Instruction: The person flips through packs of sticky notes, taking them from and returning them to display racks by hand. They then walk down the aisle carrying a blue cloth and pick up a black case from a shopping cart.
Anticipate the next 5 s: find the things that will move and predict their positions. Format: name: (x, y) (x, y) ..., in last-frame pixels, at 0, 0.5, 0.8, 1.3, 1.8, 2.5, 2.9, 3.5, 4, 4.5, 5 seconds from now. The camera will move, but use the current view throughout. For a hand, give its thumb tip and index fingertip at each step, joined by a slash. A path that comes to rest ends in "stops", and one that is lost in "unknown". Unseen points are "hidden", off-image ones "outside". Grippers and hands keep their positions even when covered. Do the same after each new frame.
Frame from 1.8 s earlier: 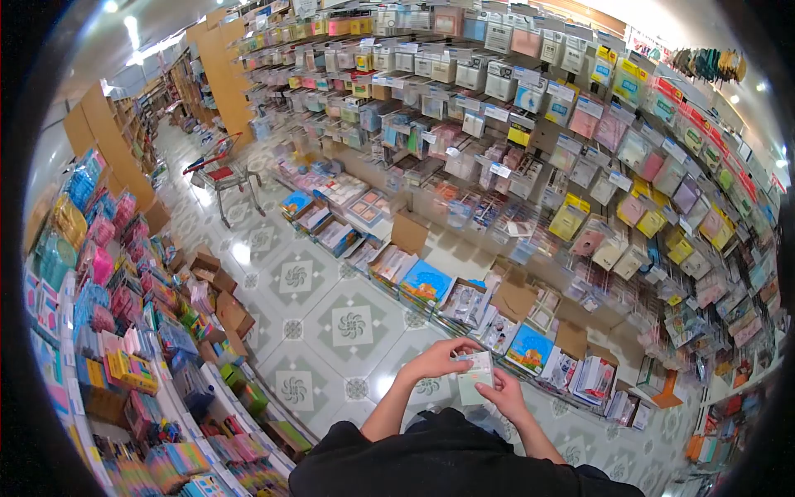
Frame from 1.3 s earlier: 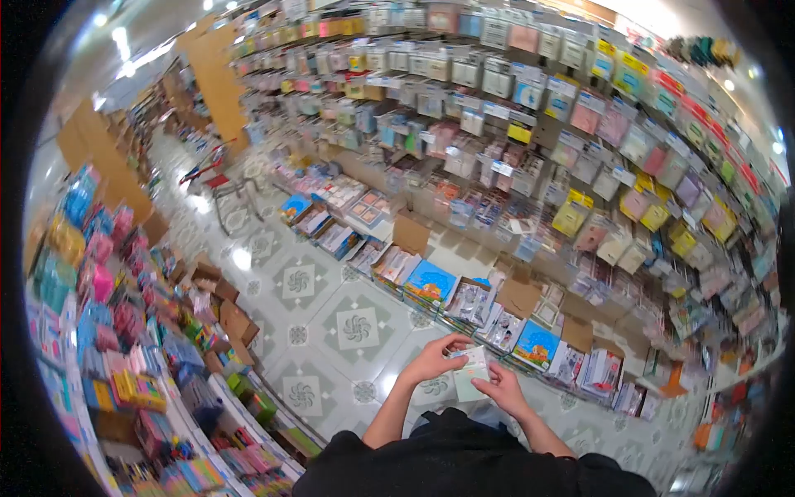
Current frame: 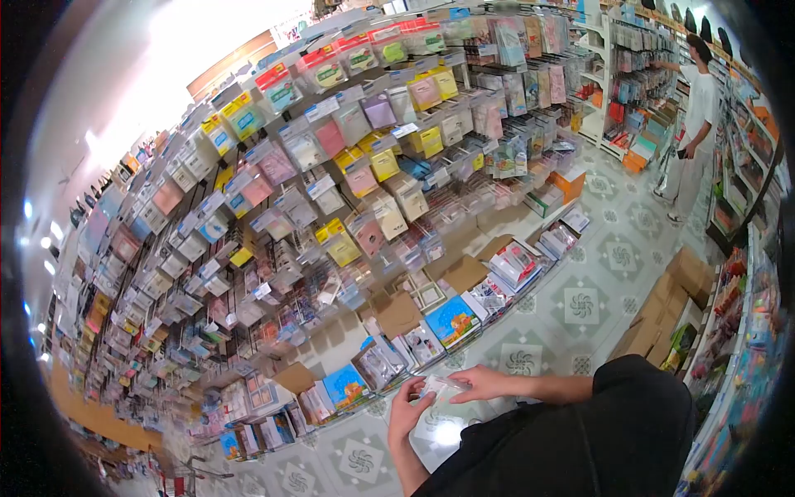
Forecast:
stack of pale green sticky note packs: (440, 391) (500, 341) (546, 307) (592, 279) (611, 282) (584, 272) (561, 260) (526, 236) (521, 225) (566, 203) (573, 209)
left hand: (433, 396)/(423, 379) (488, 342)/(484, 325) (539, 305)/(536, 290) (578, 284)/(575, 271) (607, 272)/(606, 262) (581, 262)/(580, 250) (557, 252)/(557, 243) (518, 229)/(518, 217) (512, 227)/(506, 216) (560, 194)/(555, 186) (565, 199)/(559, 196)
right hand: (454, 403)/(447, 382) (512, 353)/(508, 335) (553, 322)/(551, 310) (607, 286)/(600, 282) (615, 289)/(611, 282) (589, 279)/(585, 273) (566, 265)/(564, 265) (531, 241)/(530, 238) (531, 228)/(529, 225) (571, 208)/(564, 205) (580, 213)/(570, 208)

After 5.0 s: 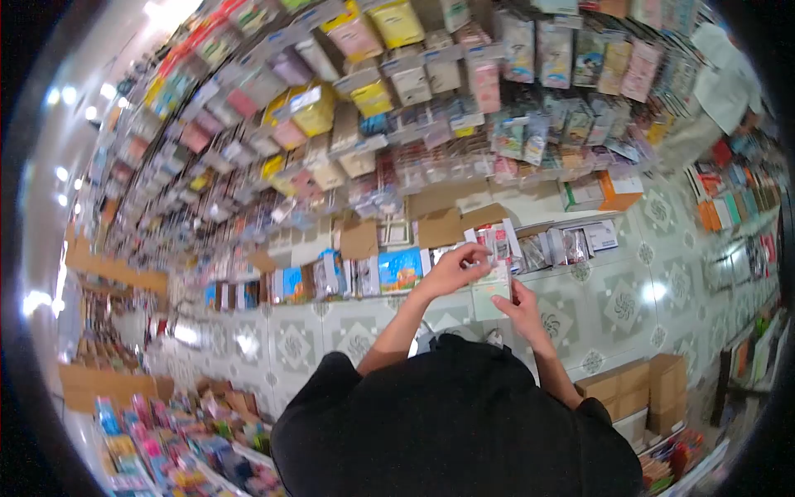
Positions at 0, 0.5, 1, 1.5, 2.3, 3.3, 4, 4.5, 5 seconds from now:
stack of pale green sticky note packs: (491, 287) (472, 302) (462, 308) (450, 328) (354, 385) (252, 368) (213, 358) (201, 351) (205, 311)
left hand: (485, 270)/(487, 255) (458, 283)/(464, 267) (448, 289)/(456, 273) (433, 314)/(436, 296) (342, 389)/(341, 368) (251, 376)/(251, 368) (209, 364)/(213, 356) (196, 355)/(201, 346) (200, 316)/(202, 309)
right hand: (494, 300)/(495, 279) (481, 314)/(480, 288) (469, 319)/(466, 295) (460, 335)/(453, 314) (357, 390)/(359, 375) (249, 371)/(255, 363) (210, 357)/(219, 350) (196, 351)/(207, 342) (204, 309)/(211, 301)

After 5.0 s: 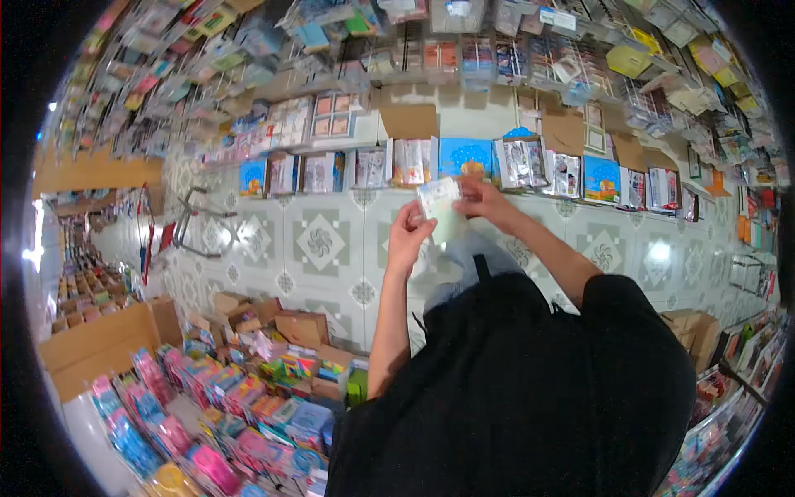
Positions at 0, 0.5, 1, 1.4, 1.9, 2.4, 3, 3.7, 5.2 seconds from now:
stack of pale green sticky note packs: (442, 209) (438, 147) (409, 102) (408, 98) (409, 98) (405, 90) (407, 83) (409, 88) (395, 103)
left hand: (434, 222)/(425, 203) (432, 150)/(428, 138) (400, 98)/(396, 90) (399, 93)/(396, 83) (398, 85)/(398, 77) (388, 83)/(392, 71) (391, 85)/(392, 74) (403, 84)/(399, 76) (397, 105)/(387, 98)
right hand: (456, 206)/(452, 186) (446, 152)/(451, 136) (414, 107)/(419, 92) (413, 100)/(418, 84) (414, 100)/(419, 85) (410, 91)/(415, 76) (411, 85)/(419, 70) (414, 84)/(421, 69) (409, 78)/(410, 74)

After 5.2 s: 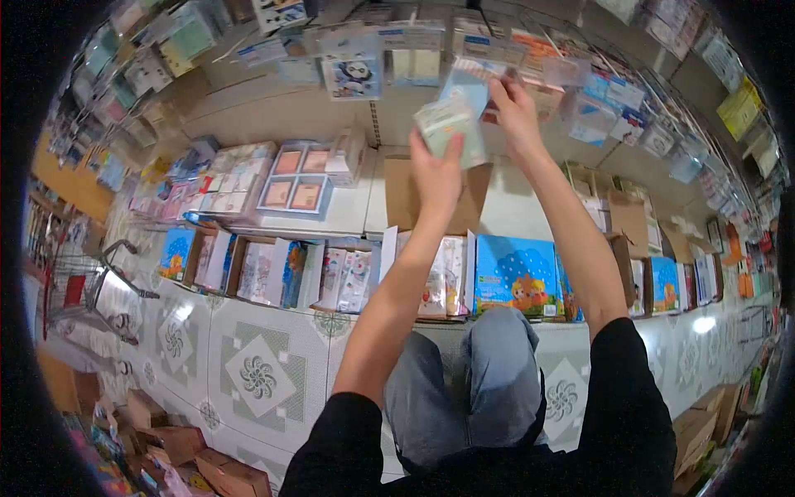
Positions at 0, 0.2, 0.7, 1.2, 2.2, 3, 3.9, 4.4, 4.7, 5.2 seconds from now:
stack of pale green sticky note packs: (451, 132) (453, 219) (443, 290) (475, 379) hidden hidden hidden hidden hidden hidden
left hand: (459, 133)/(431, 119) (459, 224)/(436, 206) (444, 287)/(437, 278) (482, 378)/(455, 360) unknown
right hand: (493, 80)/(486, 80) (497, 69)/(497, 75) (462, 192)/(451, 193) (526, 393)/(497, 366) unknown

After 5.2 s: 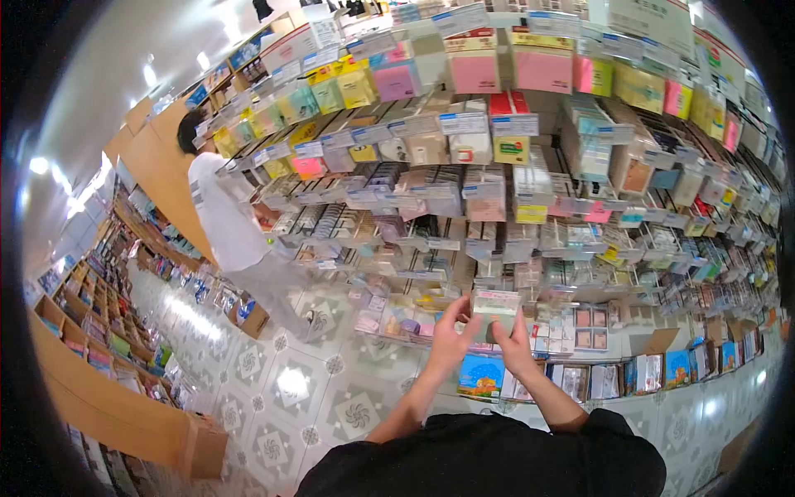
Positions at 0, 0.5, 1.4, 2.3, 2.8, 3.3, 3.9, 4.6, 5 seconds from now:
stack of pale green sticky note packs: (493, 314) (442, 270) (370, 114) (388, 73) (390, 93) stops
left hand: (480, 318)/(471, 300) (431, 270)/(429, 255) (344, 106)/(343, 99) (348, 69)/(352, 46) (366, 95)/(375, 82) (377, 86)/(380, 71) (382, 84)/(382, 66) (376, 84)/(369, 58) (360, 78)/(352, 44)
right hand: (495, 323)/(500, 301) (450, 279)/(453, 268) (374, 104)/(382, 86) (386, 65)/(394, 55) (390, 81)/(403, 68) stops

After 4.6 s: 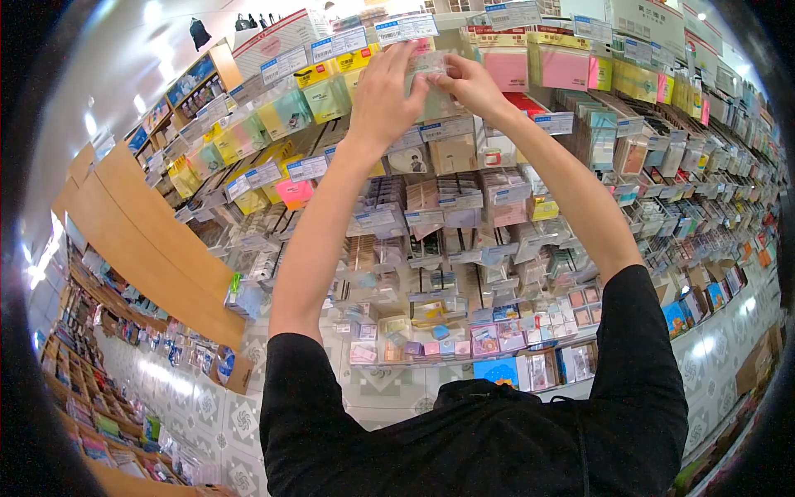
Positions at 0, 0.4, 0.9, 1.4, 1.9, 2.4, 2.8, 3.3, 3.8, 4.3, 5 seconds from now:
stack of pale green sticky note packs: (432, 87) (427, 89) (423, 90) (423, 90) (423, 88) (412, 65) (407, 62) (412, 70) (407, 77) (408, 81) (411, 74)
clear hinged price tag holder: (405, 29) (401, 19) (400, 14) (400, 14) (398, 15) (401, 21) (402, 25) stops
left hand: (424, 76)/(415, 43) (401, 68)/(395, 25) (385, 71)/(383, 18) (385, 68)/(389, 13) (387, 68)/(383, 19) (400, 63)/(387, 19) (399, 65)/(384, 19) (405, 80)/(382, 55) (408, 78)/(372, 45) (408, 85)/(370, 60) (408, 76)/(390, 66)
right hand: (430, 77)/(435, 63) (430, 79)/(432, 65) (431, 79)/(432, 65) (430, 77)/(430, 65) (429, 78)/(429, 65) (418, 54)/(420, 39) (413, 51)/(417, 43) (417, 50)/(419, 48) (415, 66)/(413, 55) (421, 73)/(416, 60) (461, 66)/(458, 55)

